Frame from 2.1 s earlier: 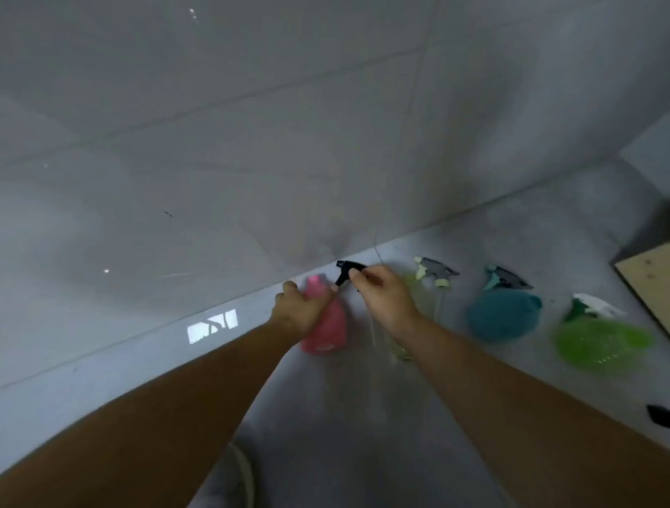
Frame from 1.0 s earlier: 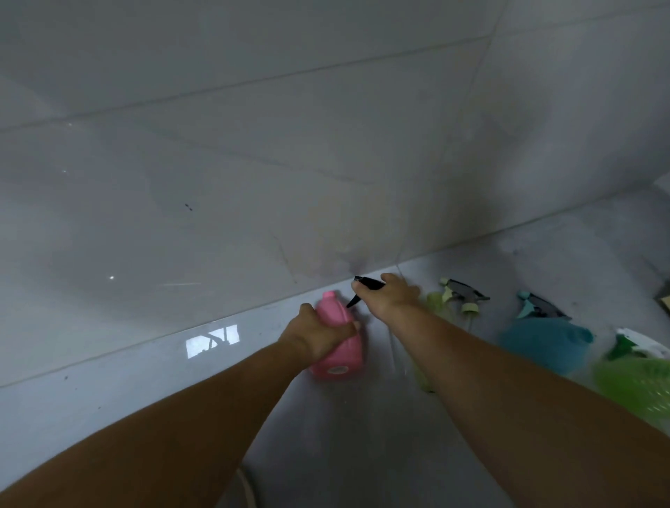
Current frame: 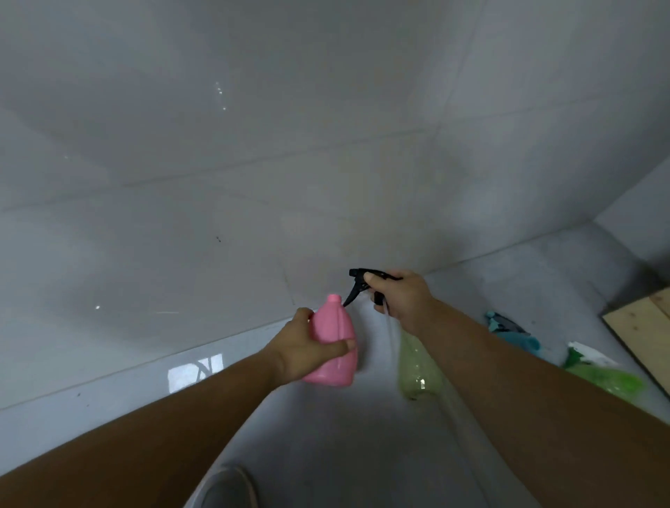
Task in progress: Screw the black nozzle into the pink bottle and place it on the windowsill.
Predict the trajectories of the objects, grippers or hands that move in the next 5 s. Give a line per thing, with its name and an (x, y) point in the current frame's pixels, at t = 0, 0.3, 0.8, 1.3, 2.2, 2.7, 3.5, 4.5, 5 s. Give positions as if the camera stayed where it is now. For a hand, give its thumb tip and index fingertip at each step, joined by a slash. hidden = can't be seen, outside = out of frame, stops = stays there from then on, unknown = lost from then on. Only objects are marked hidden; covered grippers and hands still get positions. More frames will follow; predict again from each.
pink bottle: (332, 344) (388, 327) outside outside outside outside outside outside outside
black spray nozzle: (371, 281) (499, 219) hidden hidden hidden hidden hidden hidden hidden
left hand: (351, 343)/(320, 316) (421, 343)/(374, 278) outside/(617, 326) outside outside outside unknown
right hand: (365, 279)/(370, 283) (459, 210)/(463, 215) unknown

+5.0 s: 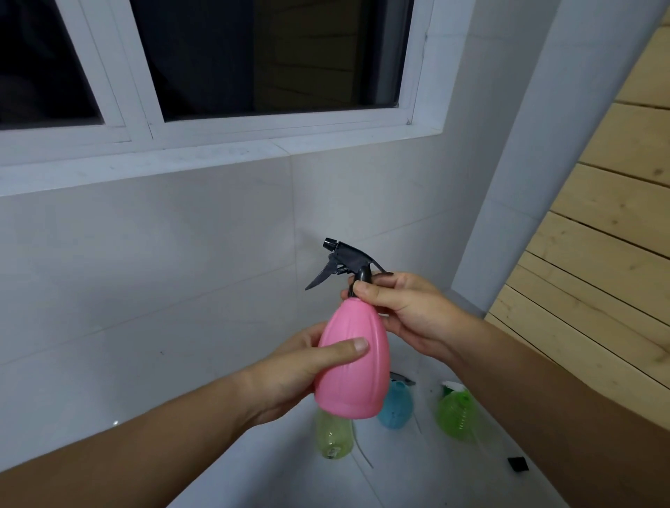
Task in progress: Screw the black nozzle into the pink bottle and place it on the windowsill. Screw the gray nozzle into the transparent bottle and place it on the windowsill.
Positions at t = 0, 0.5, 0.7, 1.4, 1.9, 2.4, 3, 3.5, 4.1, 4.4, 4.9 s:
pink bottle: (353, 359) (332, 304) (343, 232) (346, 103) stops
black spray nozzle: (349, 261) (329, 195) (345, 81) (347, 14) (343, 22) (351, 53) stops
transparent yellowish bottle: (335, 432) (335, 432) (335, 432) (335, 432) (335, 432) (335, 432) (335, 432) (336, 435) (327, 426) (319, 409) (335, 430)
gray nozzle with pale green trigger: hidden (346, 377) (346, 377) (346, 377) (346, 377) (346, 377) (346, 377) (345, 375) (335, 375) (339, 334) (391, 270)
left hand: (364, 350)/(364, 337) (354, 297)/(334, 268) (354, 213)/(330, 205) (354, 90)/(335, 92) (351, 91)/(327, 99) (338, 145)/(321, 156) (316, 382)/(295, 399) (333, 397)/(318, 406) (329, 401)/(320, 402) (328, 387)/(320, 383) (356, 421)/(348, 394)
right hand: (352, 289)/(346, 288) (355, 267)/(347, 275) (370, 213)/(354, 213) (358, 89)/(359, 79) (356, 94)/(365, 84) (375, 151)/(376, 155) (341, 370)/(338, 376) (342, 371)/(341, 383) (335, 367)/(326, 377) (347, 327)/(333, 336) (402, 260)/(380, 268)

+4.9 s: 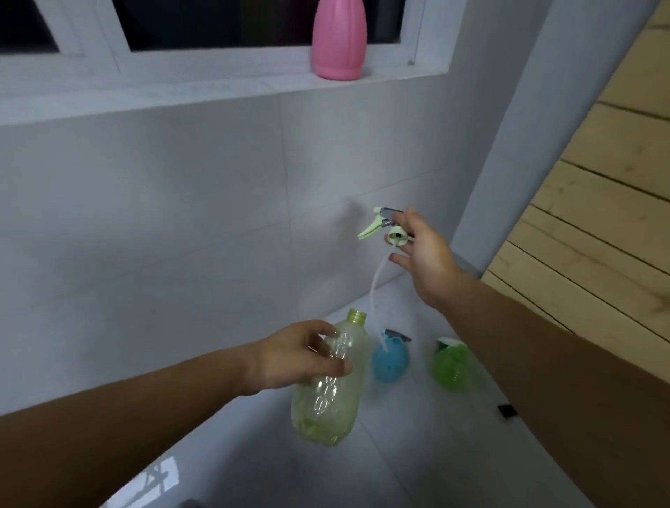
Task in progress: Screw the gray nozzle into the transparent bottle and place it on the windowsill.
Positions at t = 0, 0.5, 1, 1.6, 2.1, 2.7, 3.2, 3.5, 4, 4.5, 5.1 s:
transparent yellowish bottle: (332, 381) (367, 455) (366, 421) (363, 411) (347, 354) (340, 355) (343, 354) (338, 355) (344, 346) (345, 340) (347, 329)
gray nozzle with pale green trigger: (389, 220) (435, 197) (443, 194) (443, 192) (351, 230) (362, 232) (360, 231) (355, 239) (360, 227) (358, 223) (361, 215)
left hand: (353, 370)/(344, 346) (372, 413)/(368, 373) (371, 391)/(369, 356) (370, 384)/(367, 353) (359, 322)/(356, 309) (364, 326)/(360, 305) (367, 327)/(360, 302) (364, 332)/(358, 304) (367, 326)/(358, 294) (370, 320)/(358, 288) (373, 315)/(359, 283)
right hand: (402, 210)/(378, 218) (444, 189)/(425, 189) (454, 187)/(435, 186) (453, 188)/(436, 182) (372, 237)/(353, 233) (364, 257)/(356, 240) (351, 254)/(352, 246) (350, 270)/(347, 253) (346, 252)/(349, 252) (350, 249)/(348, 239) (350, 247)/(353, 229)

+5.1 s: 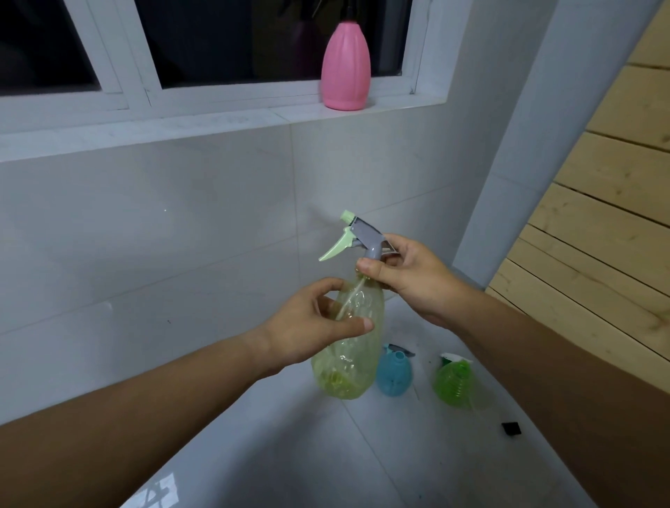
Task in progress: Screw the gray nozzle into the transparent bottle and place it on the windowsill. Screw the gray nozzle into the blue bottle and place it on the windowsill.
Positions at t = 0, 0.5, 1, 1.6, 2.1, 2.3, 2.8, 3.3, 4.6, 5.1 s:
transparent yellowish bottle: (350, 338) (325, 190) (299, 30) (291, 43) (290, 46) (294, 56) stops
gray nozzle with pale green trigger: (363, 236) (314, 77) outside outside outside outside stops
blue bottle: (395, 373) (395, 373) (395, 373) (395, 373) (395, 373) (395, 373) (395, 373) (393, 373) (367, 336) (346, 356)
gray nozzle with blue trigger: (400, 350) (400, 350) (400, 350) (400, 350) (400, 350) (400, 350) (400, 350) (397, 347) (400, 270) (417, 190)
left hand: (374, 326)/(362, 297) (338, 184)/(324, 157) (308, 43)/(298, 23) (299, 53)/(284, 42) (293, 48)/(254, 33) (298, 78)/(270, 67) (384, 331)/(364, 334) (398, 384)/(393, 352) (380, 331)/(368, 321) (362, 358)/(351, 336)
right hand: (354, 264)/(356, 247) (358, 188)/(343, 172) (320, 12)/(314, 30) (306, 38)/(307, 40) (317, 49)/(320, 47) (348, 82)/(340, 86) (415, 314)/(414, 331) (404, 330)/(400, 348) (414, 269)/(400, 276) (433, 200)/(411, 198)

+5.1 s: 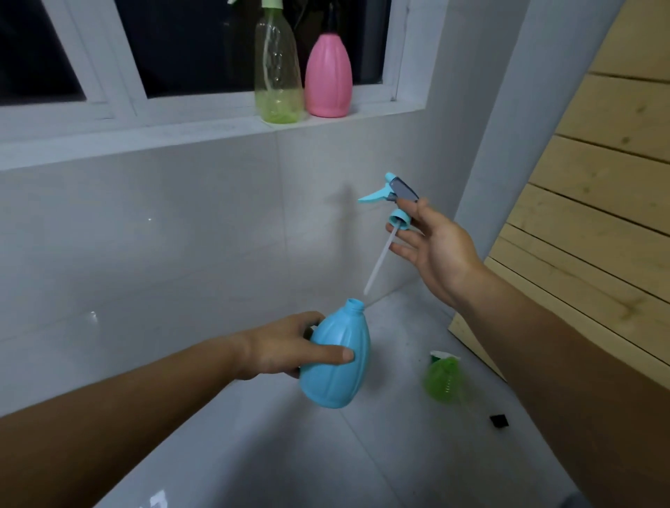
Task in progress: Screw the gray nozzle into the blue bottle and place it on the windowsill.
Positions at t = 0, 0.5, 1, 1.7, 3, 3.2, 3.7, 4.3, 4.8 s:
blue bottle: (336, 356) (346, 341) (343, 328) (333, 337) (343, 325) (357, 322) (365, 318) (356, 322) (347, 317)
gray nozzle with blue trigger: (399, 193) (364, 219) (342, 245) (350, 250) (354, 245) (360, 242) (358, 239) (358, 244) (354, 239)
left hand: (351, 355)/(340, 336) (357, 326)/(353, 323) (358, 312)/(350, 308) (350, 318)/(348, 314) (374, 334)/(363, 316) (370, 333)/(369, 322) (359, 319)/(367, 318) (375, 338)/(373, 324) (368, 322)/(368, 319)
right hand: (414, 201)/(394, 200) (384, 234)/(363, 232) (355, 264)/(373, 248) (354, 280)/(348, 267) (353, 266)/(346, 259) (359, 261)/(354, 258) stops

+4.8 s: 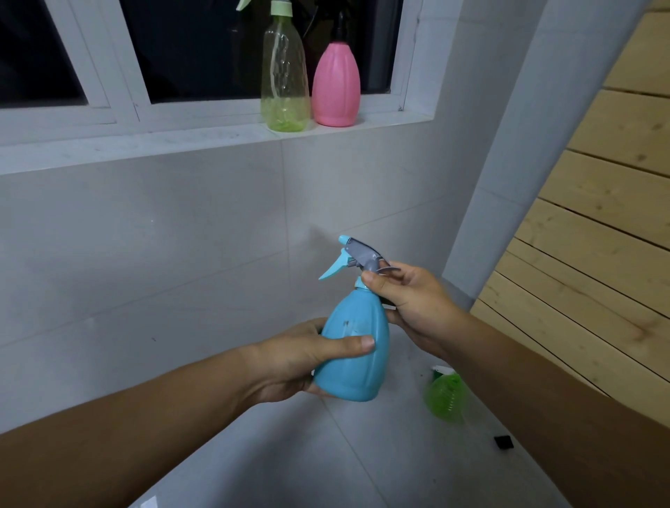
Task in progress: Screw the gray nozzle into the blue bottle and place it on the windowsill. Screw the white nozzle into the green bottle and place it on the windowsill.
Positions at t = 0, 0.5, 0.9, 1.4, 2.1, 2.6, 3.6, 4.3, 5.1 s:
blue bottle: (353, 346) (347, 342) (328, 293) (253, 154) (207, 87) (204, 87) hidden hidden hidden
gray nozzle with blue trigger: (360, 255) (355, 252) (321, 202) (248, 29) outside outside hidden hidden hidden
green ribbed bottle: (446, 397) (446, 397) (446, 397) (446, 397) (446, 397) (446, 397) (446, 397) (448, 389) (416, 396)
left hand: (373, 344)/(372, 338) (379, 348)/(355, 324) (343, 266)/(340, 273) (264, 140)/(241, 129) (219, 75)/(189, 74) (217, 73)/(190, 80) (435, 366)/(413, 353) (456, 405)/(451, 380) (428, 383)/(420, 389)
right hand: (363, 276)/(356, 273) (354, 273)/(350, 272) (355, 264)/(336, 265) (286, 132)/(279, 115) (232, 55)/(230, 60) (227, 57)/(229, 64) (483, 347)/(486, 363) (471, 363)/(456, 373) (440, 373)/(453, 374)

